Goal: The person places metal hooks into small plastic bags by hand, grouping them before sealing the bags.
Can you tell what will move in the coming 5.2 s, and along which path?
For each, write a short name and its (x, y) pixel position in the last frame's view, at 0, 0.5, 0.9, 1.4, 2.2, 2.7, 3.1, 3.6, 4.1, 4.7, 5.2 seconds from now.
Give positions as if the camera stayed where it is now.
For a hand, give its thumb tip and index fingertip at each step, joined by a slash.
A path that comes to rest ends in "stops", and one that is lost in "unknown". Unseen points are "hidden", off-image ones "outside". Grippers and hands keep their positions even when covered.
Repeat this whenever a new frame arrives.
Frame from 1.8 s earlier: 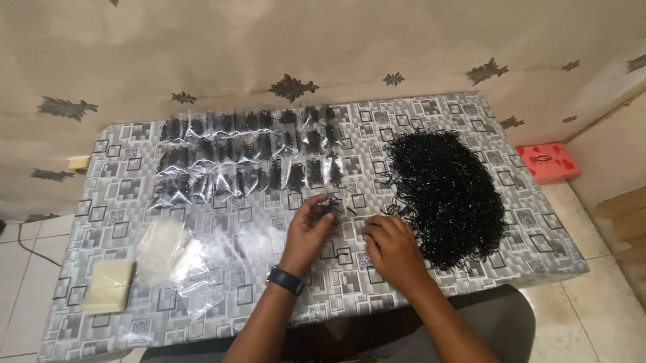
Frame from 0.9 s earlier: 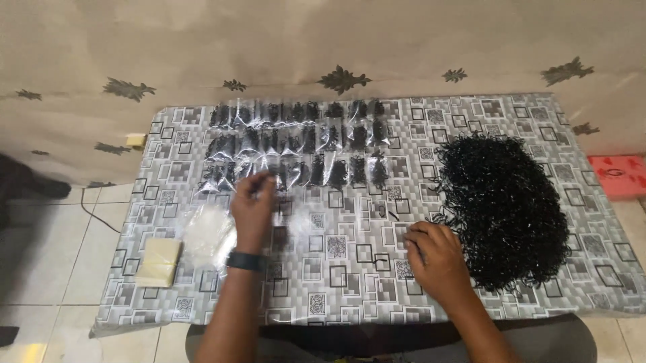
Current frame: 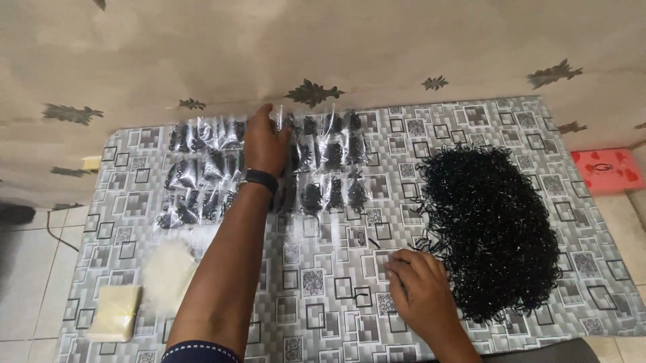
left hand: (286, 129)/(271, 105) (297, 157)/(295, 145) outside/(374, 331) unknown
right hand: (392, 278)/(387, 265) (391, 277)/(385, 265) (393, 278)/(388, 267) (394, 277)/(389, 265) (324, 302)/(320, 266) (402, 275)/(402, 254) (356, 317)/(352, 291) (373, 291)/(365, 282) (372, 283)/(368, 265) (380, 273)/(376, 277) (379, 276)/(385, 268)

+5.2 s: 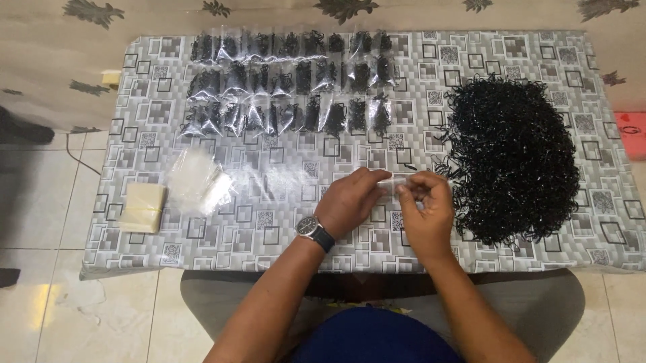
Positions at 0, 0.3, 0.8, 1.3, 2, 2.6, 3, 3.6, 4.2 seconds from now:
small clear plastic bag: (392, 188) (391, 184) (395, 189) (389, 194) (382, 192) (377, 177) (382, 179) (377, 179) (383, 181)
left hand: (383, 190)/(390, 174) (383, 187)/(387, 171) (394, 201)/(398, 165) (391, 204)/(400, 164) (385, 198)/(393, 165) (384, 190)/(378, 154) stops
right hand: (401, 188)/(409, 180) (399, 187)/(403, 185) (402, 186)/(404, 185) (378, 204)/(378, 199) (396, 199)/(391, 181) (466, 176)/(467, 172) (401, 172)/(400, 167) (461, 179)/(479, 158) (405, 178)/(409, 169)

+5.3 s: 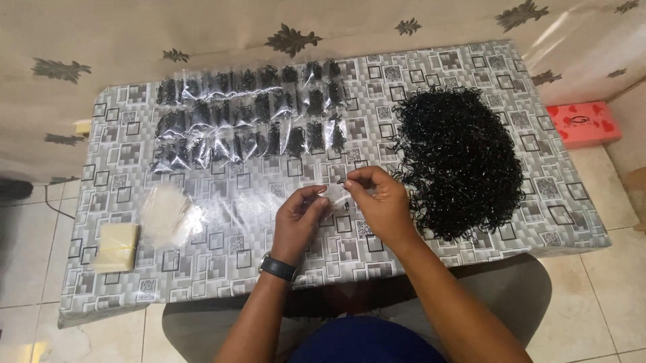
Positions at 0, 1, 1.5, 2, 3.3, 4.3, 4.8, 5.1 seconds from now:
small clear plastic bag: (334, 196) (331, 202) (332, 203) (329, 201) (330, 204) (330, 211) stops
pinch of small black hooks: (343, 183) (336, 194) (336, 191) (330, 192) hidden hidden hidden hidden
left hand: (328, 201)/(326, 187) (327, 202)/(326, 190) (318, 199)/(319, 193) (319, 202)/(320, 190) (340, 217)/(327, 181) (346, 223)/(327, 179) stops
right hand: (348, 184)/(349, 177) (342, 198)/(342, 190) (341, 197)/(341, 189) (334, 194)/(334, 185) (345, 204)/(336, 188) (342, 210)/(330, 191) stops

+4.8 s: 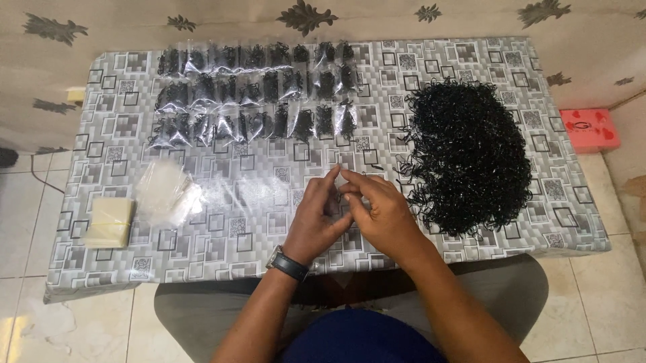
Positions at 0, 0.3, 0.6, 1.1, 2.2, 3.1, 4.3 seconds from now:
small clear plastic bag: (338, 199) (337, 199) (336, 199) (337, 196) (339, 197) (341, 194) (354, 204)
left hand: (351, 212)/(337, 165) (349, 212)/(337, 166) (349, 213)/(336, 165) (349, 209)/(333, 168) (345, 206)/(328, 168) (343, 203)/(326, 167) (345, 209)/(349, 189)
right hand: (350, 197)/(341, 174) (349, 199)/(340, 176) (349, 197)/(340, 175) (352, 196)/(345, 171) (360, 203)/(360, 176) (352, 206)/(348, 192) (363, 206)/(367, 192)

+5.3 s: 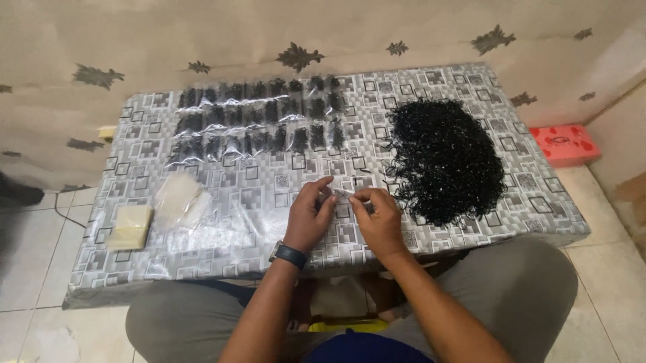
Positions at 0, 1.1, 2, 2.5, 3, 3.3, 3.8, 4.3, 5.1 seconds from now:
small clear plastic bag: (340, 196) (335, 188) (357, 174) (352, 171) (337, 169) (332, 167) (326, 168) (340, 172) (341, 169)
left hand: (333, 198)/(333, 179) (342, 209)/(332, 174) (367, 184)/(354, 154) (366, 185)/(353, 153) (355, 175)/(338, 145) (349, 170)/(326, 145) (341, 168)/(319, 145) (358, 179)/(342, 148) (358, 176)/(342, 144)
right hand: (351, 199)/(353, 200) (350, 185)/(342, 176) (392, 152)/(390, 148) (371, 158)/(364, 152) (370, 166)/(362, 156) (373, 181)/(369, 181) (356, 197)/(350, 193) (404, 163)/(401, 158) (380, 151)/(374, 145)

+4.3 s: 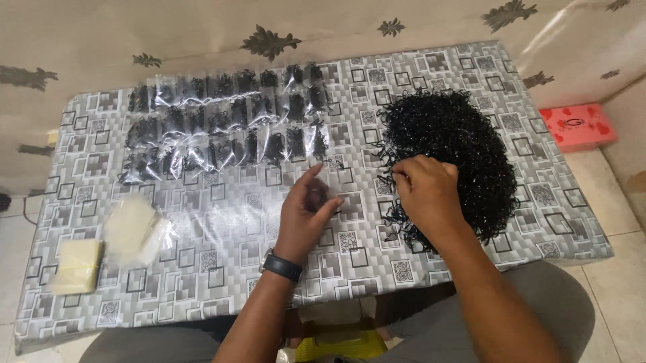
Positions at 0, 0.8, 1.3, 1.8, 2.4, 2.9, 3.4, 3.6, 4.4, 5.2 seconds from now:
small clear plastic bag: (319, 195) (319, 192) (303, 186) (322, 192) (312, 190) (302, 187) (301, 188) (292, 184) (314, 189) (311, 189)
left hand: (341, 203)/(320, 166) (340, 200)/(319, 162) (323, 191)/(297, 159) (336, 201)/(314, 164) (334, 202)/(311, 163) (320, 194)/(294, 161) (320, 193)/(293, 161) (311, 189)/(283, 159) (331, 201)/(310, 165) (328, 198)/(305, 163)
right hand: (397, 178)/(393, 173) (365, 173)/(358, 166) (408, 168)/(403, 164) (335, 175)/(325, 172) (322, 168)/(308, 160) (331, 221)/(327, 206) (343, 191)/(335, 185) (318, 221)/(314, 206) (356, 183)/(350, 178) (390, 194)/(387, 185)

